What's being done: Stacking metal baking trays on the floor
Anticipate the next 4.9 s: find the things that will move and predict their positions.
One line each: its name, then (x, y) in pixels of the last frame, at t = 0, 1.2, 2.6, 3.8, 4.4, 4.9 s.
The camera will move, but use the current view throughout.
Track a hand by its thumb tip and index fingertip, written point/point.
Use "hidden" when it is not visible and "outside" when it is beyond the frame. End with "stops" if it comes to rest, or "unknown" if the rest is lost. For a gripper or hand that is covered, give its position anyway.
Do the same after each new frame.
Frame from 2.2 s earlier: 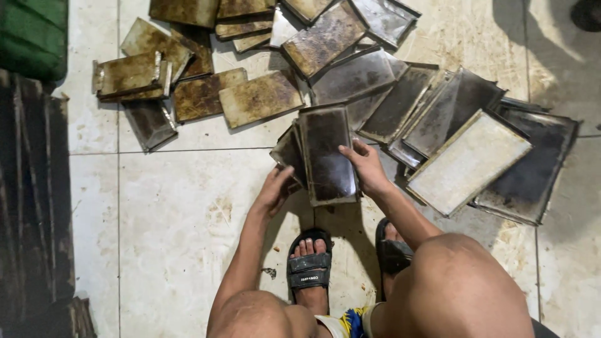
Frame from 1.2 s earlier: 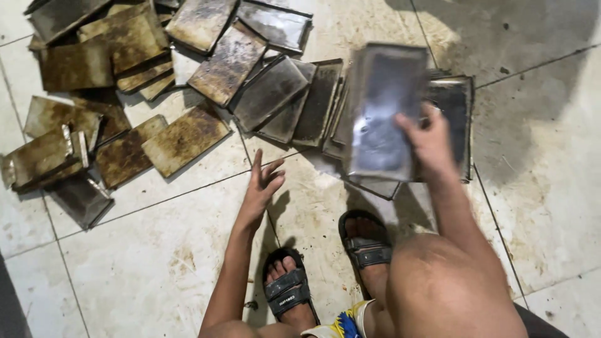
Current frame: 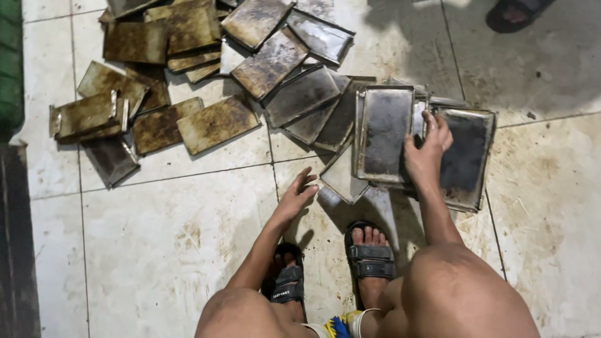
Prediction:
bunch of dark metal baking trays: (385, 133) (377, 120) stops
baking tray with browned base and shiny inside: (270, 62) (261, 63) (268, 117) (298, 130) (297, 129) (287, 147)
brown stained baking tray: (163, 128) (163, 128) (163, 128) (189, 144) (209, 177) (250, 169)
left hand: (317, 186)/(309, 168) (224, 156)/(208, 111) (234, 148)/(227, 135) (216, 164)/(208, 129) (231, 196)/(231, 155) (239, 159)/(243, 156)
right hand: (406, 140)/(423, 114) (277, 108)/(262, 79) (267, 92)/(283, 85) (299, 102)/(305, 103) (299, 101)/(304, 101) (288, 125)/(294, 119)

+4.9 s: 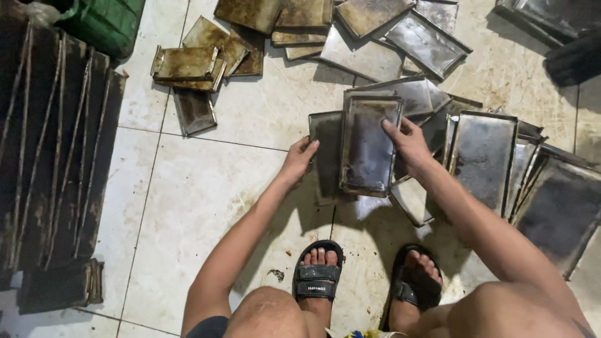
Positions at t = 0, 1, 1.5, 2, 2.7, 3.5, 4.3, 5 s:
baking tray with browned base and shiny inside: (370, 144) (413, 139) (493, 163) (485, 168) (491, 158) stops
grey metal baking tray: (393, 93) (393, 93) (393, 93) (393, 93) (393, 93) (386, 103) (361, 121) (404, 87)
grey metal baking tray: (398, 124) (398, 124) (398, 124) (398, 124) (398, 124) (421, 96) (406, 88) (397, 101)
left hand: (317, 140)/(320, 138) (417, 128)/(399, 98) (493, 178)/(481, 128) (473, 173)/(468, 130) (351, 165)/(359, 114) (327, 130)/(319, 115) (332, 127)/(334, 120) (390, 97)/(371, 89)
right hand: (382, 122)/(387, 118) (446, 103)/(444, 104) (542, 144)/(557, 127) (521, 152)/(557, 127) (457, 116)/(463, 71) (388, 125)/(384, 116) (376, 144)/(372, 105) (394, 99)/(427, 85)

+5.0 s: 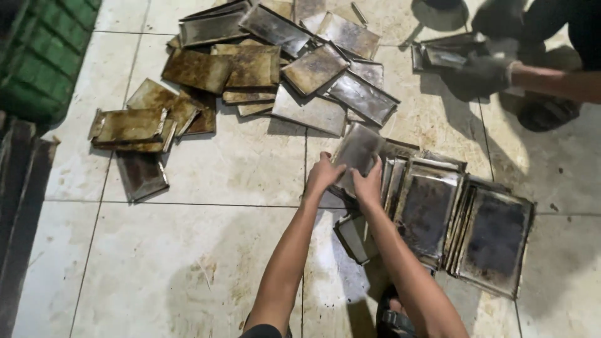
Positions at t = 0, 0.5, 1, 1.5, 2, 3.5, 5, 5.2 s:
baking tray with browned base and shiny inside: (427, 208) (427, 208) (427, 208) (422, 192) (448, 196) (478, 164) (487, 183) (487, 183)
grey metal baking tray: (357, 157) (338, 161) (346, 183) (383, 190) (423, 201) (450, 173) (400, 190) (400, 190)
grey metal baking tray: (353, 169) (335, 164) (340, 181) hidden hidden hidden hidden hidden
stack of large dark baking trays: (495, 238) (495, 238) (495, 238) (495, 238) (499, 232) (527, 206) (551, 227) (551, 227)
large pale baking tray: (357, 238) (357, 238) (357, 238) (357, 238) (385, 255) (414, 236) (407, 237) (407, 237)
left hand: (346, 166)/(328, 159) (327, 167)/(321, 169) (330, 182)/(319, 182) (378, 217)/(357, 175) (422, 258)/(413, 203) (439, 223)/(428, 166) (304, 217)/(291, 194) (303, 217)/(290, 193)
right hand: (351, 169)/(375, 155) (350, 167)/(370, 159) (363, 197)/(377, 177) (416, 225)/(455, 214) (447, 253)/(504, 259) (475, 217)/(533, 221) (312, 229)/(321, 212) (315, 218)/(321, 206)

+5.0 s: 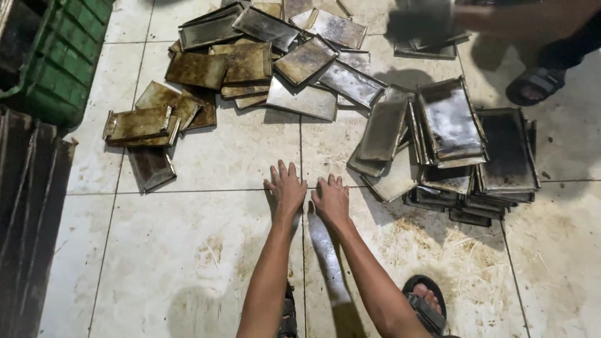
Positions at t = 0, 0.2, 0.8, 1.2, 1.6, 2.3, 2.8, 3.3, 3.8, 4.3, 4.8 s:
right hand: (312, 194)/(319, 180) (315, 187)/(319, 178) (314, 185)/(318, 176) (313, 183)/(316, 176) (314, 182)/(317, 175) (313, 182)/(317, 175) (312, 181)/(316, 173) (313, 182)/(317, 175) (311, 179)/(315, 172) (311, 181)/(315, 175) (311, 186)/(315, 180)

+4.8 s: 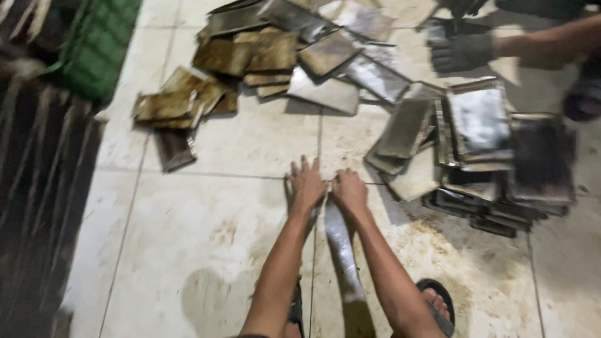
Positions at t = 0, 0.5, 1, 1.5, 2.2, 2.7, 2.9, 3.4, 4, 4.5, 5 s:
left hand: (327, 183)/(316, 160) (328, 183)/(315, 160) (325, 184)/(315, 161) (326, 184)/(315, 160) (329, 181)/(316, 158) (329, 180)/(316, 158) (328, 181)/(316, 157) (331, 182)/(318, 159) (331, 182)/(316, 163) (311, 113)/(298, 102) (299, 192)/(299, 175)
right hand: (335, 182)/(339, 177) (332, 182)/(338, 177) (332, 183)/(336, 176) (332, 181)/(337, 175) (333, 179)/(337, 173) (333, 178)/(337, 173) (332, 178)/(337, 172) (333, 180)/(338, 175) (340, 185)/(341, 182) (324, 189)/(324, 184) (333, 186)/(333, 179)

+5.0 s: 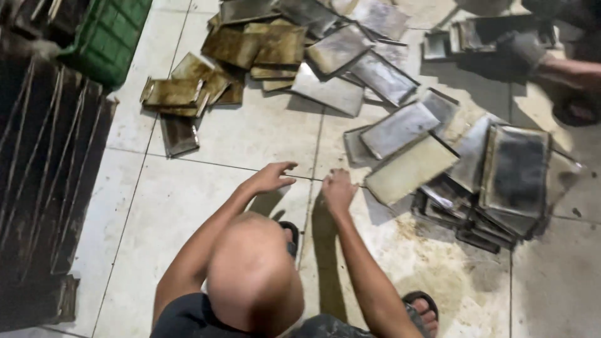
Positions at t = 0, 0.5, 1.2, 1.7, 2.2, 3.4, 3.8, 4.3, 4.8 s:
bunch of browned baking trays: (280, 47) (280, 47) (291, 55) (293, 56) (279, 88) (288, 148) (300, 148) (320, 158) (308, 152)
olive-brown stained baking tray: hidden hidden hidden hidden hidden (267, 162) (267, 162) (264, 163) (293, 175)
dark amber stained baking tray: (230, 47) (230, 47) (230, 47) (237, 45) (234, 76) (241, 107) stops
left hand: (294, 181)/(296, 165) (286, 116)/(280, 94) (285, 71)/(304, 45) (295, 91)/(298, 55) (288, 128)/(287, 87) (284, 148)/(289, 154) (295, 143)/(292, 155) (286, 169)/(273, 146) (289, 154)/(290, 153)
right hand: (329, 178)/(330, 171) (313, 156)/(317, 149) (314, 147)/(319, 141) (318, 149)/(322, 144) (304, 140)/(308, 132) (315, 161)/(319, 159) (326, 159)/(330, 156) (341, 169)/(350, 166) (330, 165)/(336, 162)

